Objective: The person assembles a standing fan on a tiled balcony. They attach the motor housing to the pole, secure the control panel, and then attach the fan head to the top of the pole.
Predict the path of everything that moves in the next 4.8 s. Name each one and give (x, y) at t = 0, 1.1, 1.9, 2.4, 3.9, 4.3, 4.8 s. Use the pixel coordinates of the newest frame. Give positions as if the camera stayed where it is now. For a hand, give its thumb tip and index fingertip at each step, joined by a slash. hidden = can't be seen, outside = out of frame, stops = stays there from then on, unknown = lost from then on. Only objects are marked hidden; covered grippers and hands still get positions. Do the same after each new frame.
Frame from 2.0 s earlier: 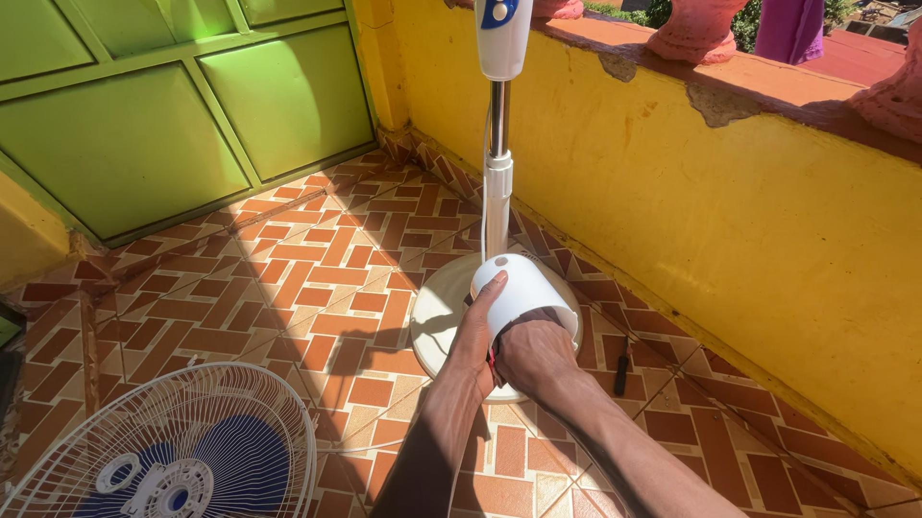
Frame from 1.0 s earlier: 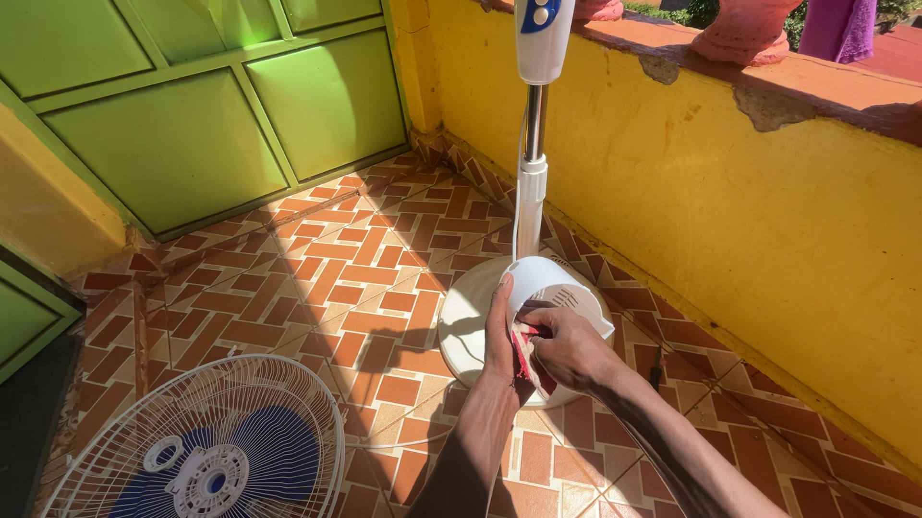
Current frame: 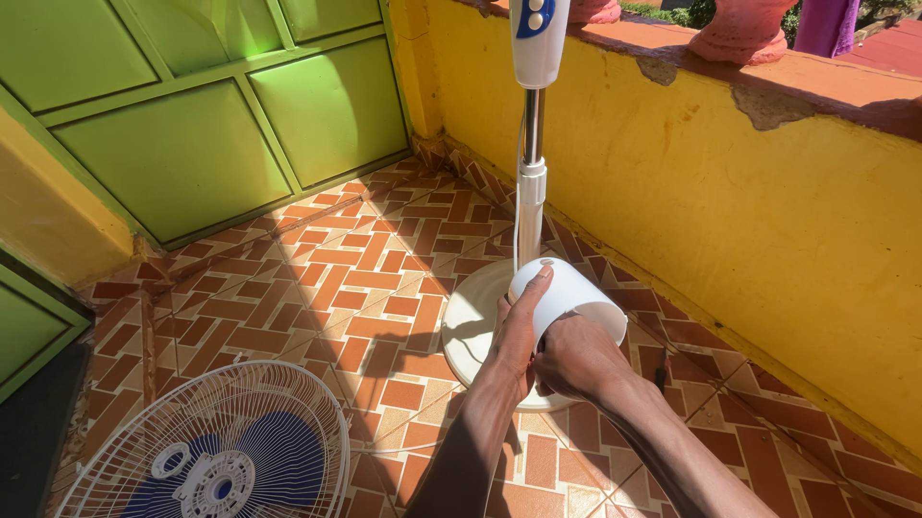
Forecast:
white plastic motor housing cover: (568, 301) (528, 318) (562, 312) (538, 311) (581, 338) (554, 307) (594, 343)
red and cream cleaning cloth: hidden (658, 327) (608, 321) (577, 308) (625, 299) (587, 298) (606, 312)
left hand: (537, 272)/(532, 286) (473, 283)/(532, 289) (535, 301)/(534, 286) (556, 320)/(542, 308) (560, 346)/(548, 288) (583, 373)/(537, 265) (598, 402)/(580, 289)
right hand: (544, 359)/(549, 376) (633, 311)/(619, 325) (589, 287)/(593, 273) (585, 305)/(595, 249) (616, 277)/(595, 271) (597, 284)/(599, 250) (615, 280)/(600, 294)

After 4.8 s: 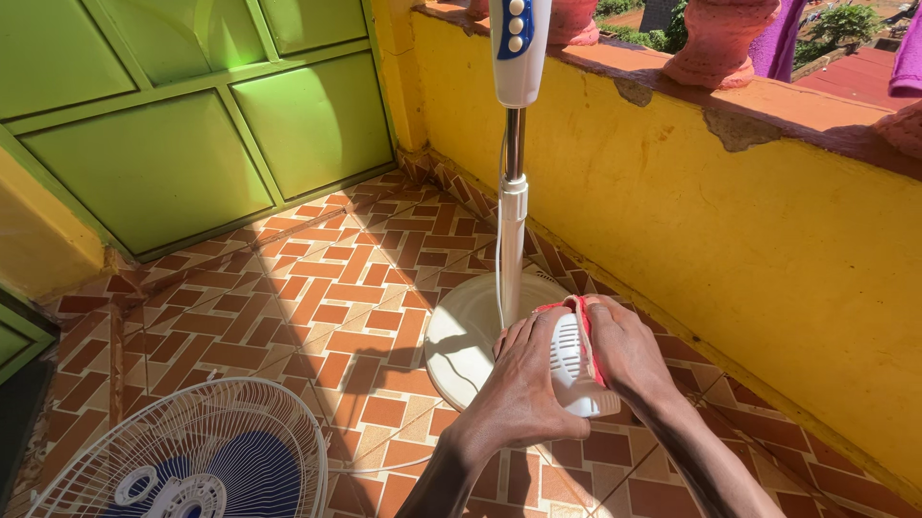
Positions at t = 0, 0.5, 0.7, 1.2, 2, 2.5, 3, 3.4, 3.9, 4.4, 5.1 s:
white plastic motor housing cover: (573, 363) (576, 391) (588, 365) (559, 327) (576, 345) (576, 358) (555, 342) (584, 326) (575, 322) (532, 301) (583, 370)
red and cream cleaning cloth: (585, 331) (567, 347) (634, 369) (607, 346) (542, 295) (593, 337) (580, 342) (639, 336) (656, 343) (570, 327) (646, 322)
left hand: (578, 423)/(559, 308) (570, 422)/(563, 317) (598, 433)/(604, 308) (549, 317)/(531, 277) (536, 329)/(542, 316) (554, 324)/(560, 310) (547, 318)/(555, 319) (581, 335)/(578, 309) (552, 356)/(554, 328) (495, 292)/(530, 287) (534, 360)/(535, 296)
right hand: (593, 300)/(579, 313) (578, 315)/(585, 309) (611, 310)/(575, 328) (616, 308)/(602, 301) (526, 325)/(537, 270) (600, 294)/(583, 306) (600, 305)/(577, 309) (651, 293)/(611, 275) (642, 283)/(601, 286) (597, 298)/(570, 267) (606, 285)/(572, 290)

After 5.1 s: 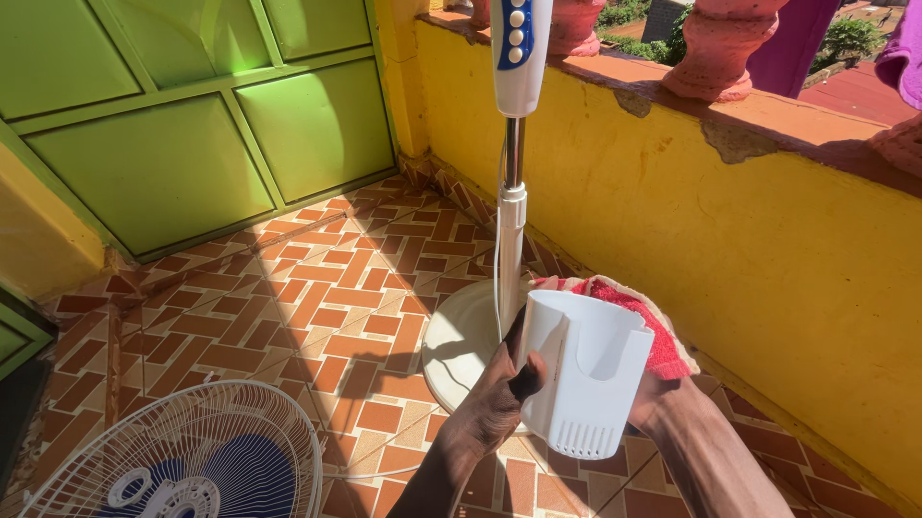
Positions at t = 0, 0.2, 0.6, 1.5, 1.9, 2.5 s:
white plastic motor housing cover: (583, 371) (589, 360) (554, 345) (520, 359) (517, 341) (531, 355)
red and cream cleaning cloth: (645, 325) (652, 331) (599, 293) (628, 322) (623, 413) hidden
left hand: (534, 361)/(536, 298) (527, 365)/(519, 275) (488, 309)/(541, 317) (457, 305)/(524, 299) (452, 301)/(502, 293) (462, 310)/(507, 323)
right hand: (607, 288)/(573, 292) (633, 289)/(599, 283) (595, 310)/(582, 269) (663, 294)/(639, 280) (615, 377)/(616, 362) (521, 399)/(515, 373)

